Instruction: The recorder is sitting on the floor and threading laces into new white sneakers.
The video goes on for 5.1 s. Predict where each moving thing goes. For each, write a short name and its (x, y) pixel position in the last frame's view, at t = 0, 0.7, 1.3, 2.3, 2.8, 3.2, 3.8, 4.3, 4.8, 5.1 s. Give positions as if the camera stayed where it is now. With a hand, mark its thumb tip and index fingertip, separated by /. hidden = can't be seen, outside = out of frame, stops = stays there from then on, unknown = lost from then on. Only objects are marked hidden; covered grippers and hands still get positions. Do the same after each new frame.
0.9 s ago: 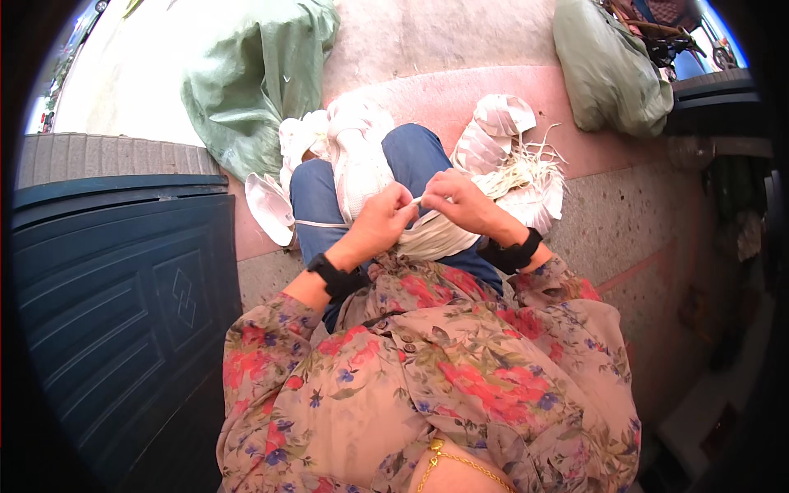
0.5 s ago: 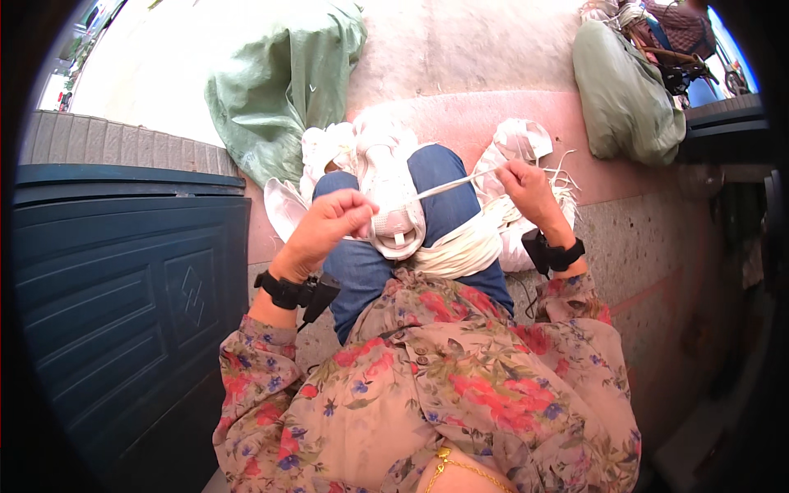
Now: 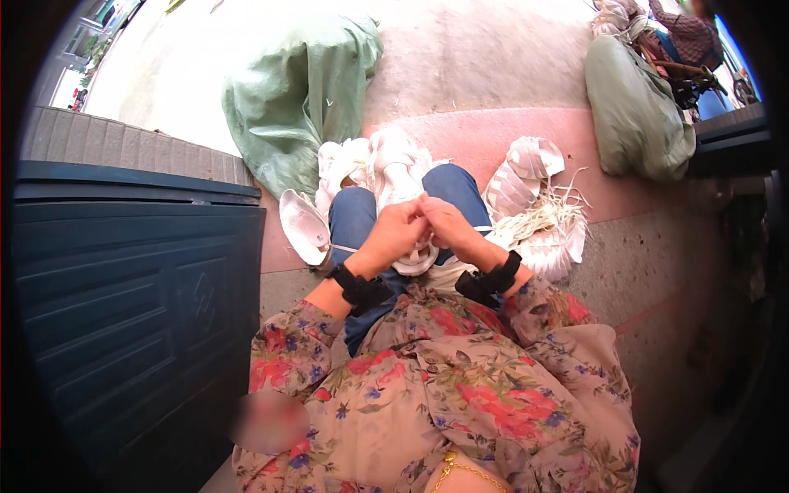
white shoelace: (419, 210) (408, 197) (405, 194) (404, 184) (404, 192) (435, 192) (407, 196) (414, 185) (404, 190) (397, 187)
white sneaker: (399, 195) (407, 215) (405, 213) (405, 213) (408, 216) (408, 216) (408, 216) (416, 207) (408, 214) (402, 211)
left hand: (427, 220)/(425, 223) (403, 198)/(396, 196) (402, 195)/(395, 196) (395, 193)/(390, 190) (156, 205)/(154, 213) (106, 236)/(107, 237) (385, 207)/(386, 204) (409, 186)/(414, 190) (398, 197)/(400, 198) (380, 191)/(387, 180)
right hand: (416, 211)/(409, 219) (417, 191)/(418, 194) (415, 190)/(416, 192) (408, 186)/(408, 173) (529, 195)/(523, 187) (723, 209)/(723, 205) (490, 204)/(483, 201) (431, 186)/(429, 184) (416, 198)/(415, 196) (407, 207)/(417, 199)

